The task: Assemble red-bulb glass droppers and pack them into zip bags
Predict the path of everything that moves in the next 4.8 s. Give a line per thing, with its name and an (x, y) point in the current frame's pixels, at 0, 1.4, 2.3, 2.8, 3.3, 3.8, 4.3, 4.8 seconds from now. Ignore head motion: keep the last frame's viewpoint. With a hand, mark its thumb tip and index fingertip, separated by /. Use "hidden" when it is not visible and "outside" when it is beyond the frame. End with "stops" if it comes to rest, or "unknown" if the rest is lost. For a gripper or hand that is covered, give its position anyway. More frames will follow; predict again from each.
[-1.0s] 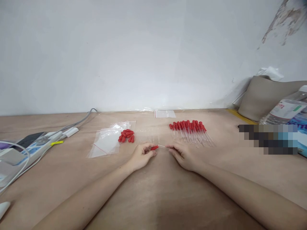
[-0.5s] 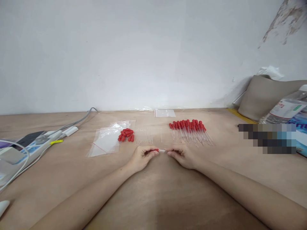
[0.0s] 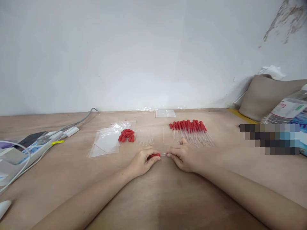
glass dropper tube: (164, 135) (165, 134) (172, 141) (171, 147) (169, 149) (168, 154) (167, 156) (167, 158)
left hand: (160, 156)/(161, 157) (135, 137)/(129, 139) (131, 136)/(130, 138) (160, 154)/(160, 149) (161, 153)/(161, 151) (160, 156)/(162, 156) (161, 159)/(162, 159) (158, 154)/(161, 150)
right hand: (170, 153)/(165, 155) (167, 128)/(170, 129) (175, 143)/(172, 141) (174, 149)/(171, 148) (172, 152)/(169, 151) (170, 155)/(166, 155) (169, 155)/(169, 159) (170, 158)/(174, 166)

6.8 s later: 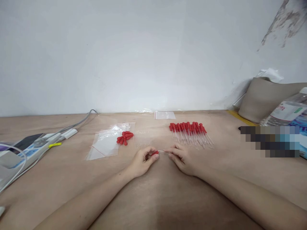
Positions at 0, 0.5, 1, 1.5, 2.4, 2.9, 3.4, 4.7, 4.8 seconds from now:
red rubber bulb: (155, 153) (155, 159) (156, 158) (179, 125) hidden hidden hidden hidden hidden
glass dropper tube: (166, 152) (167, 158) (166, 158) hidden hidden hidden hidden hidden hidden
red rubber bulb: hidden hidden hidden hidden hidden hidden (139, 130) (158, 149) (160, 151)
glass dropper tube: hidden hidden hidden hidden hidden (154, 138) (172, 138) (168, 155) (167, 156)
stack of clear zip bags: (109, 142) (109, 142) (109, 142) (109, 142) (115, 142) (113, 141) (118, 143) stops
left hand: (159, 155)/(158, 156) (159, 160)/(160, 162) (160, 161)/(162, 160) (129, 133)/(128, 129) (140, 136)/(138, 131) (138, 132)/(140, 132) (137, 130)/(140, 130) (162, 151)/(163, 150) (161, 151)/(163, 150)
right hand: (171, 155)/(163, 152) (174, 158)/(164, 159) (168, 160)/(169, 165) (179, 128)/(182, 134) (157, 138)/(158, 132) (156, 137)/(157, 130) (174, 141)/(170, 140) (171, 156)/(165, 156) (170, 157)/(164, 158)

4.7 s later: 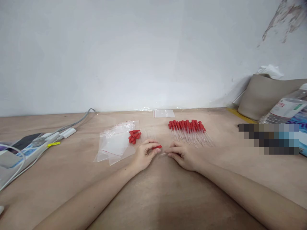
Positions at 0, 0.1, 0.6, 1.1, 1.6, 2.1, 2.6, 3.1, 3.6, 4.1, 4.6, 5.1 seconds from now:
red rubber bulb: (157, 148) (159, 150) (155, 146) (156, 152) (157, 155) (158, 151) (183, 122) hidden hidden hidden hidden hidden
glass dropper tube: (166, 153) (166, 155) (166, 146) (167, 150) (166, 154) (166, 153) hidden hidden hidden hidden hidden hidden
red rubber bulb: hidden hidden hidden hidden hidden hidden hidden hidden hidden (156, 143) (156, 144) (157, 151)
glass dropper tube: hidden hidden hidden hidden hidden hidden hidden (155, 136) (162, 139) (171, 143) (167, 147) (168, 151)
left hand: (160, 150)/(162, 148) (160, 150)/(162, 148) (157, 148)/(159, 145) (159, 152)/(162, 154) (161, 156)/(162, 156) (158, 153)/(161, 149) (137, 135)/(137, 132) (133, 133)/(133, 132) (130, 132)/(134, 129) (157, 145)/(159, 141) (158, 145)/(160, 146) (161, 152)/(162, 152)
right hand: (170, 154)/(164, 154) (169, 155)/(163, 156) (171, 147)/(166, 146) (171, 149)/(166, 151) (168, 154)/(170, 160) (167, 153)/(171, 161) (182, 126)/(186, 131) (157, 132)/(158, 133) unknown

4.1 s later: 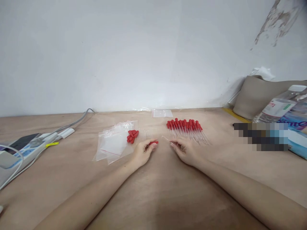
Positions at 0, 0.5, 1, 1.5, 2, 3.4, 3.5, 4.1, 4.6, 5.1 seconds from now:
red rubber bulb: (154, 142) (155, 143) (156, 150) (162, 140) (182, 123) hidden hidden hidden hidden hidden
glass dropper tube: (169, 142) (165, 146) (167, 150) (173, 143) hidden hidden hidden hidden hidden hidden
red rubber bulb: hidden hidden hidden hidden hidden (154, 148) (153, 148) (156, 152) (157, 153) (164, 127)
glass dropper tube: hidden hidden hidden hidden hidden (165, 147) (165, 147) (166, 152) (165, 154) (169, 135)
left hand: (156, 144)/(158, 140) (157, 144)/(159, 145) (160, 151)/(161, 151) (151, 143)/(151, 136) (137, 136)/(136, 134) (158, 150)/(157, 154) (158, 150)/(158, 154) (158, 152)/(160, 152) (159, 155)/(160, 154) (140, 133)/(138, 134)
right hand: (173, 145)/(169, 143) (169, 149)/(166, 149) (171, 149)/(166, 151) (175, 141)/(174, 144) (181, 125)/(184, 129) (170, 148)/(164, 147) (170, 149)/(164, 148) (170, 152)/(166, 152) (166, 152)/(166, 159) (168, 135)/(171, 139)

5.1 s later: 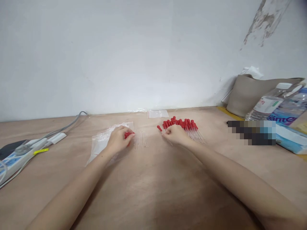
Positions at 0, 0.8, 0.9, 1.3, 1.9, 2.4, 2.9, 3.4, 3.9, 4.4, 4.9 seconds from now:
red rubber bulb: hidden (124, 135) (124, 133) (153, 147) (153, 146) (155, 150) (154, 153) (158, 132) (160, 130) (161, 128) (163, 126)
glass dropper tube: hidden (145, 140) (145, 139) (167, 141) (165, 147) (164, 147) (163, 152) (166, 138) hidden hidden hidden
red rubber bulb: hidden hidden hidden hidden hidden hidden hidden hidden (128, 135) (130, 131) (151, 144)
glass dropper tube: hidden hidden hidden hidden hidden hidden hidden hidden hidden (147, 138) (163, 144)
left hand: (136, 135)/(134, 135) (129, 134)/(129, 134) (128, 132)/(128, 131) (155, 147)/(152, 143) (156, 148)/(157, 147) (157, 151)/(160, 152) (157, 154)/(158, 154) (139, 138)/(139, 133) (132, 135)/(131, 134) (131, 134)/(131, 133) (153, 147)/(155, 144)
right hand: (164, 135)/(167, 139) (143, 139)/(149, 138) (144, 137)/(149, 138) (168, 142)/(165, 141) (167, 148)/(163, 148) (173, 145)/(163, 146) (165, 151)/(167, 157) (166, 140)/(168, 144) (152, 131)/(156, 133) (148, 134)/(150, 135) (167, 146)/(164, 144)

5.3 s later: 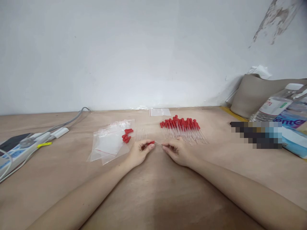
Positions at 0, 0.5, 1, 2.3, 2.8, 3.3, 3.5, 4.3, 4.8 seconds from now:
red rubber bulb: (151, 142) (153, 150) (153, 152) hidden hidden hidden hidden hidden hidden
red rubber bulb: hidden hidden hidden hidden hidden (149, 140) (149, 139) (151, 142) (154, 149)
glass dropper tube: hidden hidden hidden (147, 138) (159, 136) (164, 144) (163, 143) (163, 146) (164, 148)
red rubber bulb: hidden hidden hidden hidden (132, 139) (154, 145) (154, 145) (154, 145) hidden
left hand: (155, 145)/(156, 144) (156, 150)/(159, 152) (157, 153)/(158, 152) (134, 139)/(127, 137) (129, 130)/(127, 133) (149, 142)/(152, 140) (149, 140)/(153, 138) (154, 144)/(155, 143) (157, 151)/(158, 151)
right hand: (165, 148)/(161, 146) (168, 147)/(162, 148) (165, 149)/(164, 154) (145, 135)/(151, 135) (160, 136)/(161, 137) (168, 145)/(164, 144) (166, 145)/(163, 144) (164, 147)/(160, 147) (168, 147)/(162, 148)

